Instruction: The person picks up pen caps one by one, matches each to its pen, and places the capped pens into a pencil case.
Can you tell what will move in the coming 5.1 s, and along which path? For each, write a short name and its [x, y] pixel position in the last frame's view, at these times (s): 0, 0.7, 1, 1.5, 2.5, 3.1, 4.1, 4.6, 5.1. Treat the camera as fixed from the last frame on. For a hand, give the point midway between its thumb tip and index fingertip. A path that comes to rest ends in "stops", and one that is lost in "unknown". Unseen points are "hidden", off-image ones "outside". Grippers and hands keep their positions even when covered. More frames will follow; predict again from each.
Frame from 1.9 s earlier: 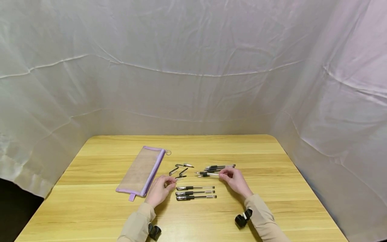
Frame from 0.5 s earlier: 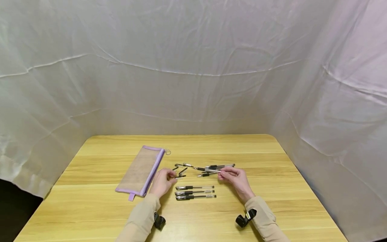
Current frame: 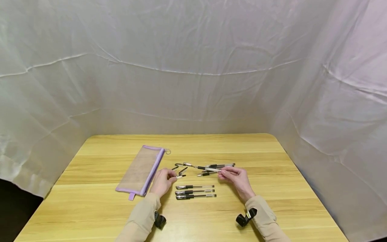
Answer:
black gel pen: [210, 169] [209, 169] [206, 170] [205, 171] [203, 173] [202, 174] [199, 175] stops
right hand: [222, 171] [222, 170] [220, 171] [218, 171] [217, 173] [215, 174] stops

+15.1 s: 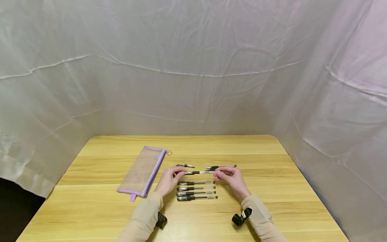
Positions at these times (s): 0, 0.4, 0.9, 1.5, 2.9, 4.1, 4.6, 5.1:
black gel pen: [204, 172] [202, 172] [202, 174] [201, 173] [199, 175] [197, 178] stops
left hand: [187, 172] [188, 172] [188, 174] [188, 174] [184, 176] [182, 178] stops
right hand: [217, 171] [216, 172] [215, 173] [215, 172] [214, 175] [213, 179] stops

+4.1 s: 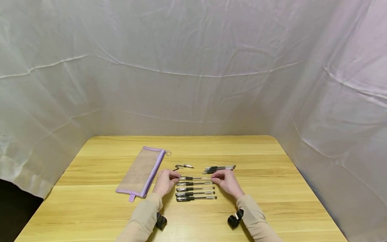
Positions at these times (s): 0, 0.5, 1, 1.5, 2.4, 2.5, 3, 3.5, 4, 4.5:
left hand: [181, 178] [181, 179] [181, 179] [177, 176] [176, 176] [176, 177] [176, 177] [176, 177] [173, 177] [173, 172]
right hand: [212, 179] [213, 179] [213, 179] [227, 170] [228, 171] [228, 171] [228, 171] [227, 173] [226, 174] [224, 173]

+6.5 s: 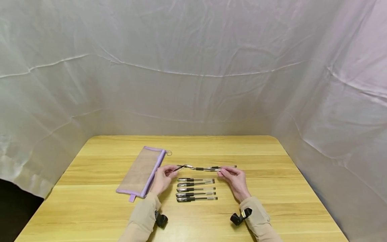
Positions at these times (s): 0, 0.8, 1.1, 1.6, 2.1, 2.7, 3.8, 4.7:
black gel pen: [208, 169] [205, 169] [204, 170] [203, 171] [201, 172] stops
clear pen cap with black clip: [178, 169] [182, 169] stops

